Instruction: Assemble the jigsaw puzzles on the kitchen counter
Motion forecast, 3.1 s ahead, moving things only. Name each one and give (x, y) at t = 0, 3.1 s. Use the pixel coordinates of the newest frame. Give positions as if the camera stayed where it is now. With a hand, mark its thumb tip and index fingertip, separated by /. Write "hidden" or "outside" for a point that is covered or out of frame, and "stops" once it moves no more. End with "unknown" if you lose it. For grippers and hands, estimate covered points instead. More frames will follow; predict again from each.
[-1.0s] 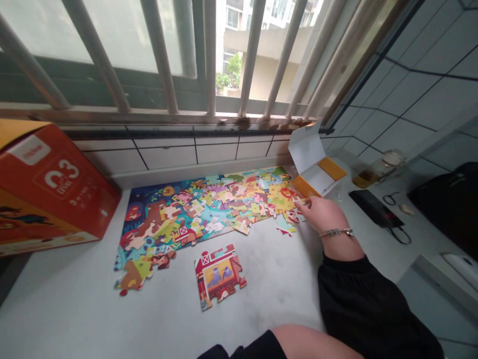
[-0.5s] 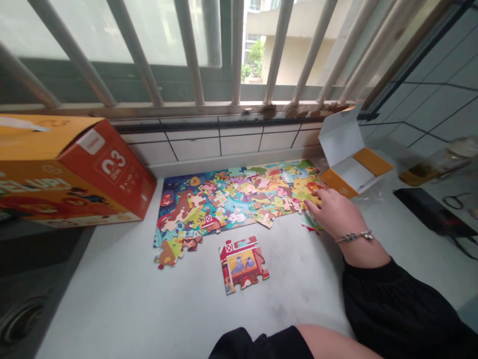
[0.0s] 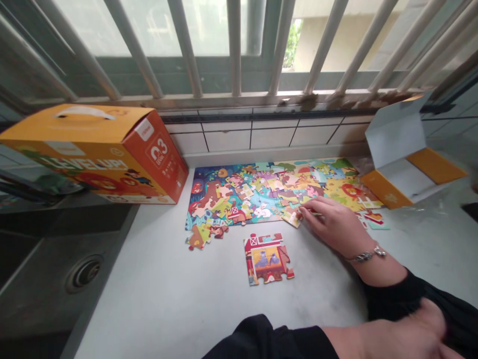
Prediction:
right hand: (303, 210)/(303, 214) (267, 277)/(262, 258)

